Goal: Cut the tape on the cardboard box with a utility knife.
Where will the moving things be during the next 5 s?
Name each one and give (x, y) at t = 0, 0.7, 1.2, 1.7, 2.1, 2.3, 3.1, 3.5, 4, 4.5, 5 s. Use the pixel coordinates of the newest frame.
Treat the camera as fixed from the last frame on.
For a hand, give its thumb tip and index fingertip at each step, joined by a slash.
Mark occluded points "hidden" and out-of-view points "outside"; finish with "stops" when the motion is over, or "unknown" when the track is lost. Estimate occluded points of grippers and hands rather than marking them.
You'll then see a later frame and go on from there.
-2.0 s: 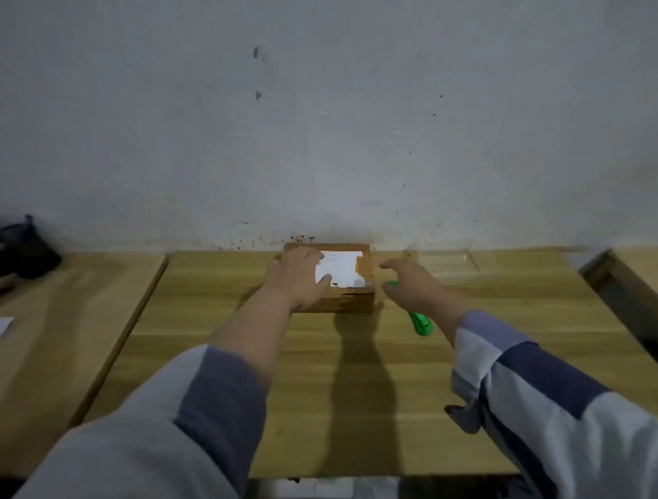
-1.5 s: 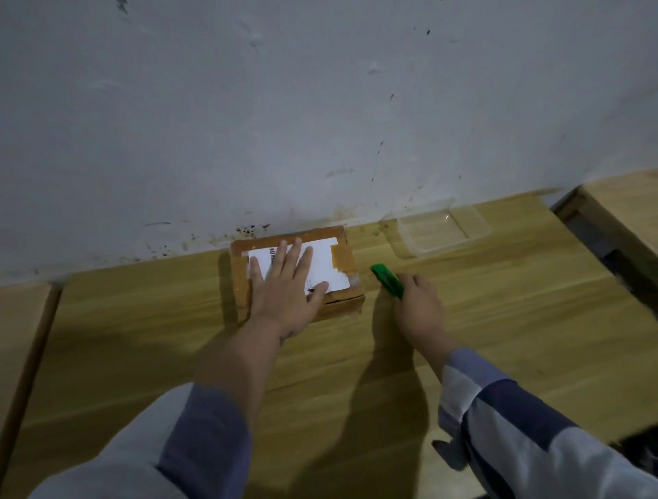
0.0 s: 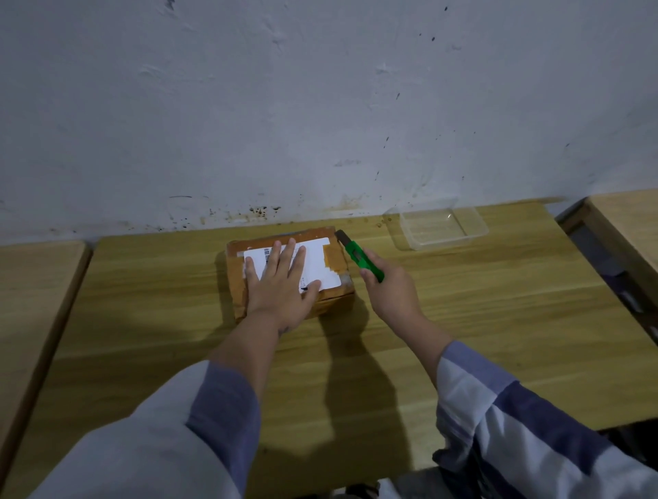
brown cardboard box: (290, 276) (290, 273) (290, 272) (290, 271) (292, 271) (292, 272) (292, 271) (288, 280) (293, 300) (288, 280) (285, 281)
green utility knife: (369, 268) (366, 265) (366, 272) (351, 257) (353, 262) (354, 266) (370, 295) (368, 284) (335, 242) (346, 263) (331, 269)
left hand: (319, 276)/(302, 242) (318, 276)/(302, 242) (319, 275)/(302, 241) (325, 276)/(303, 239) (327, 276)/(303, 238) (327, 277)/(304, 239) (329, 277)/(303, 241) (328, 284)/(298, 252) (314, 297)/(300, 259) (309, 268)/(285, 239) (306, 268)/(281, 239)
right hand: (364, 266)/(368, 243) (358, 264)/(361, 246) (365, 266)/(360, 243) (358, 267)/(350, 234) (361, 273)/(353, 237) (362, 280)/(356, 239) (374, 306)/(369, 269) (350, 285)/(374, 264) (324, 249)/(334, 218) (347, 267)/(345, 237) (333, 287)/(336, 245)

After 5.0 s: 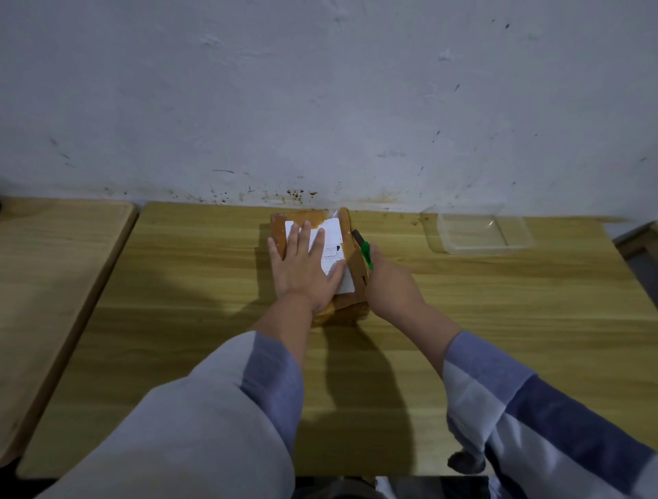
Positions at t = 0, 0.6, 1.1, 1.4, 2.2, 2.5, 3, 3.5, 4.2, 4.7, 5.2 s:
brown cardboard box: (319, 265) (318, 265) (317, 265) (319, 264) (316, 272) (323, 265) (330, 259) (331, 260) (329, 261) (325, 262) (323, 263)
green utility knife: (369, 259) (364, 262) (366, 286) (396, 299) (403, 255) (413, 294) (413, 296) (412, 300) (411, 320) (413, 330) (412, 342)
left hand: (343, 255)/(321, 224) (341, 256)/(319, 224) (340, 257)/(319, 225) (341, 258)/(320, 226) (369, 292)/(363, 252) (380, 276)/(364, 241) (388, 273)/(370, 239) (390, 272)/(372, 239) (387, 273)/(370, 239) (385, 274)/(365, 241) (382, 274)/(363, 241)
right hand: (368, 277)/(377, 237) (375, 281)/(370, 246) (382, 318)/(375, 269) (389, 304)/(396, 267) (388, 256)/(405, 230) (411, 291)/(419, 261) (414, 294)/(421, 265) (412, 303)/(419, 271) (415, 316)/(417, 283) (415, 323)/(412, 290) (414, 337)/(407, 302)

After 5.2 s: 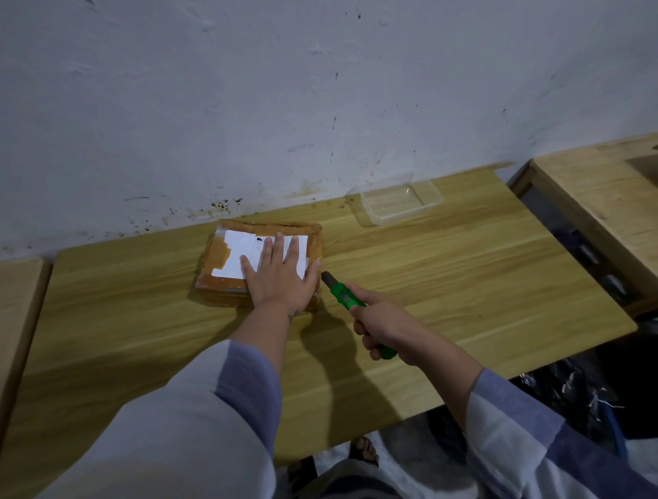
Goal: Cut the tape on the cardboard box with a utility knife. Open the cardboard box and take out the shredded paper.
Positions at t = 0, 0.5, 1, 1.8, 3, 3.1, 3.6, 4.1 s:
brown cardboard box: (260, 263) (260, 266) (255, 280) (258, 278) (219, 313) (221, 309) (224, 305) (220, 313)
green utility knife: (359, 312) (382, 294) (365, 268) (357, 240) stops
left hand: (318, 258)/(294, 233) (316, 263)/(294, 237) (310, 276)/(289, 247) (310, 276)/(289, 247) (218, 329)/(184, 307) (212, 323)/(182, 300) (234, 329)/(191, 293) (156, 288)/(150, 276)
right hand: (355, 305)/(344, 277) (370, 275)/(364, 262) (366, 275)/(363, 236) (290, 229)/(288, 231) (264, 269)/(250, 263) (271, 286)/(261, 269) (273, 301)/(276, 297) (245, 234)/(247, 233)

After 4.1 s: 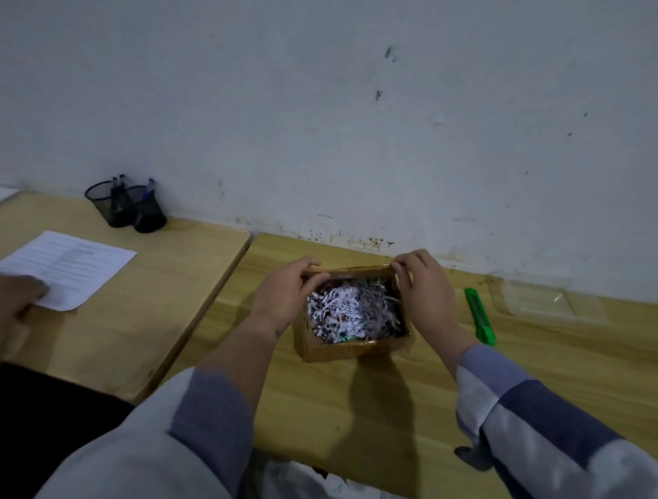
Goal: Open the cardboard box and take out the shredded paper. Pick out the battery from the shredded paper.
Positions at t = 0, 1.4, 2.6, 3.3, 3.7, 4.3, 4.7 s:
bunch of shredded paper: (354, 311) (354, 311) (344, 318) (570, 366) (583, 405) (574, 403) (574, 403)
left hand: (327, 273)/(323, 265) (332, 294)/(324, 260) (341, 327)/(357, 297) (547, 376)/(558, 338) (554, 419)/(564, 361) (518, 361)/(530, 330) (426, 330)/(432, 310)
right hand: (397, 263)/(397, 264) (387, 295)/(393, 275) (350, 329)/(354, 294) (560, 392)/(559, 335) (584, 439)/(579, 370) (586, 358)/(557, 330) (458, 337)/(437, 320)

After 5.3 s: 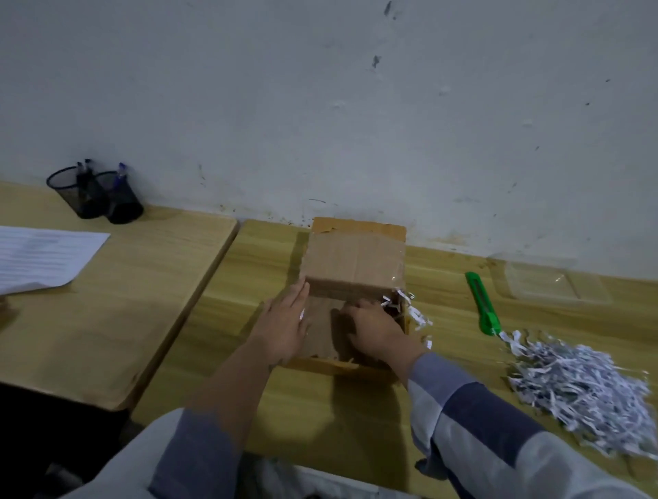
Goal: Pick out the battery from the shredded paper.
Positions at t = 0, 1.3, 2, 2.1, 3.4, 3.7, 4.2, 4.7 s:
brown cardboard box: (347, 307) (347, 307) (347, 307) (347, 307) (347, 307) (347, 307) (351, 301) (365, 285)
small clump of paper scraps: hidden (351, 328) (343, 339) (344, 340) (434, 312) (439, 319) (449, 334) (449, 334)
few white paper strips: hidden hidden hidden hidden (390, 320) (390, 320) (390, 320) (375, 320)
left hand: (311, 315)/(306, 279) (302, 313)/(298, 278) (305, 313)/(298, 278) (305, 313)/(298, 278) (308, 313)/(300, 279) (308, 313)/(300, 279) (293, 310)/(302, 270) (308, 302)/(308, 260)
right hand: (350, 331)/(342, 309) (365, 325)/(356, 307) (345, 341)/(339, 315) (355, 337)/(350, 329) (435, 310)/(437, 312) (436, 321)/(430, 303) (399, 309)/(387, 285) (392, 327)/(387, 299)

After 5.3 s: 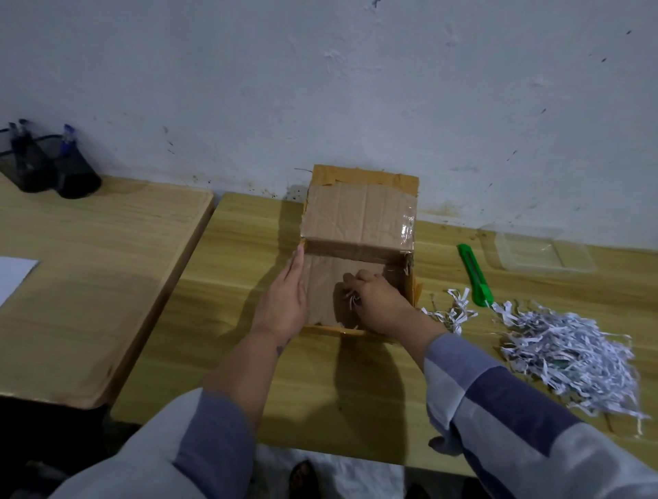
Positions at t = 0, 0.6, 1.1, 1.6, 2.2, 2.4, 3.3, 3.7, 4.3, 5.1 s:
few white paper strips: (353, 299) (396, 294) (431, 289) (426, 305) stops
left hand: (303, 277)/(300, 239) (303, 277)/(298, 240) (303, 280)/(298, 240) (303, 282)/(294, 240) (305, 286)/(293, 240) (305, 285)/(293, 241) (304, 282)/(296, 241) (312, 282)/(297, 241) (342, 263)/(342, 253) (587, 373)/(575, 345)
right hand: (358, 305)/(343, 280) (348, 315)/(343, 309) (443, 286)/(436, 284) (371, 293)/(368, 273) (372, 293)/(375, 267) (370, 298)/(367, 274) (407, 262)/(396, 256) (464, 299)/(451, 288) (477, 306)/(463, 300) (602, 382)/(596, 355)

